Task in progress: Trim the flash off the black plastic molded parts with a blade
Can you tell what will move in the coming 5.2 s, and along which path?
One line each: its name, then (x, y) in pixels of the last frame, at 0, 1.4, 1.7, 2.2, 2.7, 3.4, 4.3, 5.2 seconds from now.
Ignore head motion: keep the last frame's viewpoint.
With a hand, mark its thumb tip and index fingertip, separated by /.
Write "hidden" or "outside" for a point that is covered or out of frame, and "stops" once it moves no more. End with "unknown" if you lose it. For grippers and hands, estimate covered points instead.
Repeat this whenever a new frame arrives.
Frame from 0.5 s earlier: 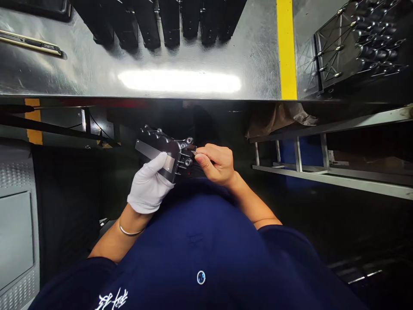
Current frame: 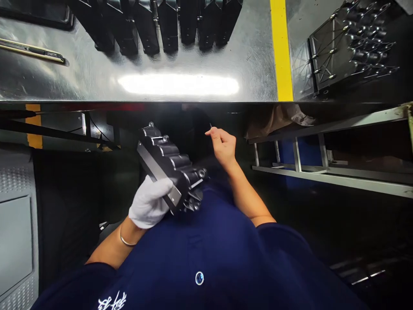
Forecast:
black plastic molded part with a silver strip: (170, 168) (152, 152) (153, 152) (151, 151) (160, 153) (176, 162) (176, 161) (158, 149)
thin trimming blade with a pale handle: (212, 128) (200, 147) (199, 153) (219, 161) (233, 147) (237, 147) (237, 146) (208, 145)
left hand: (172, 172)/(172, 163) (178, 158)/(175, 148) (178, 158)/(176, 147) (177, 160)/(170, 142) (176, 157)/(179, 146) (185, 164)/(186, 168) (182, 161)/(183, 164) (175, 158)/(177, 158)
right hand: (210, 135)/(202, 141) (203, 150)/(199, 152) (199, 155)/(199, 162) (197, 166)/(206, 176) (196, 182)/(207, 158) (199, 186)/(221, 168) (198, 183)/(218, 166) (196, 146)/(199, 156)

